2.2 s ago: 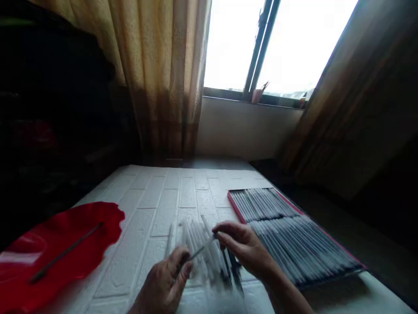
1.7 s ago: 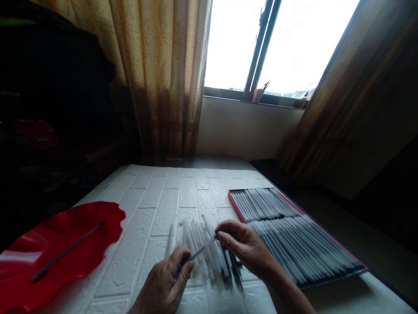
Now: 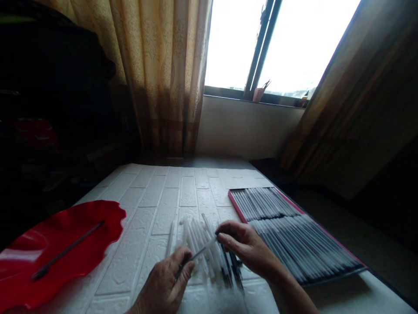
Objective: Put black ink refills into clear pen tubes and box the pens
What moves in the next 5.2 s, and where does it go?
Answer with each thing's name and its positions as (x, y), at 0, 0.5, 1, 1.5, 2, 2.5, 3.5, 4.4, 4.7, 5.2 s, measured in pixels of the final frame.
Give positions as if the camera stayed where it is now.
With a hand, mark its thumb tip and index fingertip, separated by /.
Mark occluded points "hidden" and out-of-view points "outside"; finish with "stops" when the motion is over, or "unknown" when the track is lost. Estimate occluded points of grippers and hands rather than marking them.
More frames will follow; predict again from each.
black ink refill: hidden hidden hidden hidden hidden hidden hidden (204, 254) (210, 246) (244, 250)
small black pen tip: (217, 236) (218, 237) (219, 236) (219, 236) (220, 236) (220, 237) (236, 229) hidden hidden hidden
left hand: (190, 264)/(193, 268) (191, 263)/(193, 268) (190, 263)/(193, 266) (190, 263)/(193, 266) (191, 263)/(193, 268) (191, 265)/(193, 269) (191, 265)/(191, 279) (193, 266)/(193, 278) (192, 266)/(193, 276) (191, 267)/(194, 268)
right hand: (216, 237)/(217, 240) (216, 237)/(218, 241) (216, 235)/(218, 241) (216, 236)/(220, 243) (217, 238)/(220, 245) (219, 238)/(221, 244) (238, 232)/(235, 233) (222, 242)/(219, 254) (229, 222)/(228, 230) (238, 212)/(237, 218)

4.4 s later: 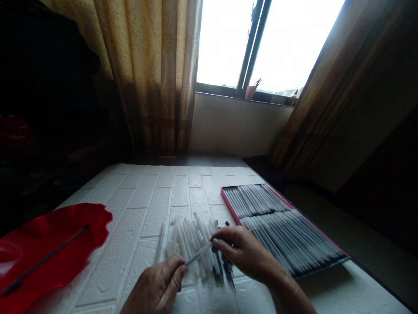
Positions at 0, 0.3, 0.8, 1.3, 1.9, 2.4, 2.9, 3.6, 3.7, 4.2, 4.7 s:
clear pen tube: (194, 258) (192, 257) (193, 257) (193, 258) (193, 256) (196, 248) (239, 219) (219, 230) (223, 232) (216, 244) (218, 246)
black ink refill: (195, 256) (201, 247) (236, 248) (225, 251) hidden hidden hidden hidden hidden hidden hidden
left hand: (184, 268)/(184, 281) (183, 269)/(184, 279) (182, 270)/(185, 271) (182, 271)/(187, 268) (184, 271)/(185, 276) (183, 268)/(180, 285) (181, 266)/(181, 275) (184, 273)/(183, 256) (182, 271)/(182, 259) (183, 272)/(182, 272) (183, 267)/(175, 276)
right hand: (214, 241)/(211, 255) (220, 221)/(219, 230) (229, 210)/(229, 216) (222, 216)/(217, 221) (206, 234)/(208, 239) (205, 221)/(199, 238) (250, 200)/(245, 212) (228, 212)/(224, 225) (225, 214)/(224, 228) (214, 223)/(214, 230) (221, 217)/(219, 224)

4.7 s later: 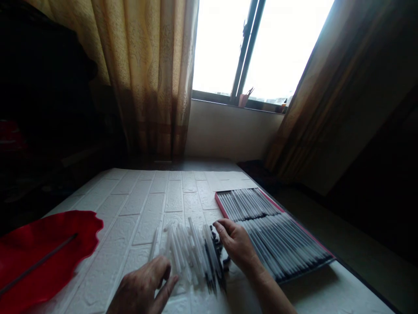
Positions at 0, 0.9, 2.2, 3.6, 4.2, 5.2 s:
clear pen tube: hidden (256, 248) (168, 251) (177, 266) (177, 264) (180, 260)
small black pen tip: hidden hidden hidden (189, 254) (195, 243) (197, 246)
left hand: (175, 274)/(167, 284) (174, 279)/(168, 287) (162, 262)/(169, 268) (172, 277)/(172, 288) (172, 274)/(171, 273) (169, 269)/(173, 270)
right hand: (214, 222)/(212, 230) (248, 240)/(248, 236) (176, 250)/(174, 253) (185, 250)/(184, 256) (191, 238)/(195, 249) (194, 243)/(197, 248)

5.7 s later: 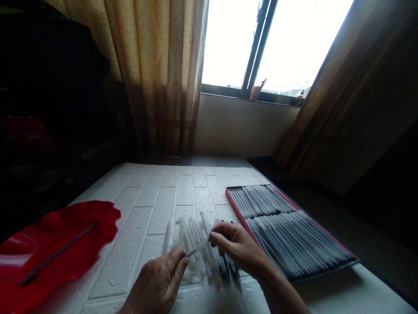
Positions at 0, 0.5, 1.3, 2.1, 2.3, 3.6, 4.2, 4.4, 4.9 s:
right hand: (209, 235)/(211, 244) (209, 235)/(212, 244) (210, 237)/(211, 243) (210, 242)/(213, 245) (210, 240)/(214, 247) (211, 238)/(215, 247) (211, 242)/(215, 251) stops

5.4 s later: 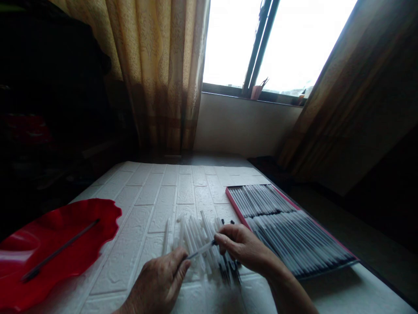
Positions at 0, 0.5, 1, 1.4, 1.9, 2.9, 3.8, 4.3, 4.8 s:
clear pen tube: (197, 253) (196, 253) (196, 254) (195, 255) (196, 256) (195, 251) (198, 255) (199, 242) (199, 245)
black ink refill: hidden hidden hidden hidden (198, 255) (246, 239) hidden hidden hidden
small black pen tip: (215, 242) (214, 240) (237, 230) (236, 238) hidden hidden hidden hidden hidden
left hand: (185, 261)/(188, 267) (185, 260)/(189, 265) (187, 261)/(189, 263) (187, 265)/(188, 267) (188, 265)/(190, 270) (188, 262)/(190, 259) (188, 266)/(192, 266) (188, 262)/(192, 251) (191, 259)/(182, 277)
right hand: (212, 237)/(218, 251) (216, 244)/(213, 246) (240, 232)/(236, 233) (239, 237)/(235, 240) (212, 249)/(208, 252) (246, 203)/(243, 207) (205, 243)/(202, 250) (216, 222)/(210, 223) (209, 221)/(203, 234)

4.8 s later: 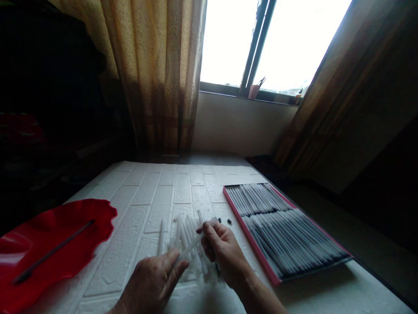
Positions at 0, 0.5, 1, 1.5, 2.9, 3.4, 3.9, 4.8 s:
red scalloped plate: (51, 249) (51, 249) (51, 249) (51, 249) (51, 249) (50, 258) (63, 258) (86, 257)
clear pen tube: (195, 244) (242, 212) (212, 239) (223, 232) (212, 250) hidden hidden hidden
left hand: (186, 259)/(178, 277) (186, 256)/(169, 284) (161, 234)/(161, 238) (184, 276)/(186, 269) (102, 221)/(101, 228) (98, 269)/(99, 271) unknown
right hand: (205, 220)/(199, 234) (243, 198)/(240, 208) (208, 220)/(213, 237) (222, 211)/(225, 228) (208, 226)/(204, 229) (211, 226)/(206, 229) (212, 225)/(207, 230) (213, 224)/(209, 228)

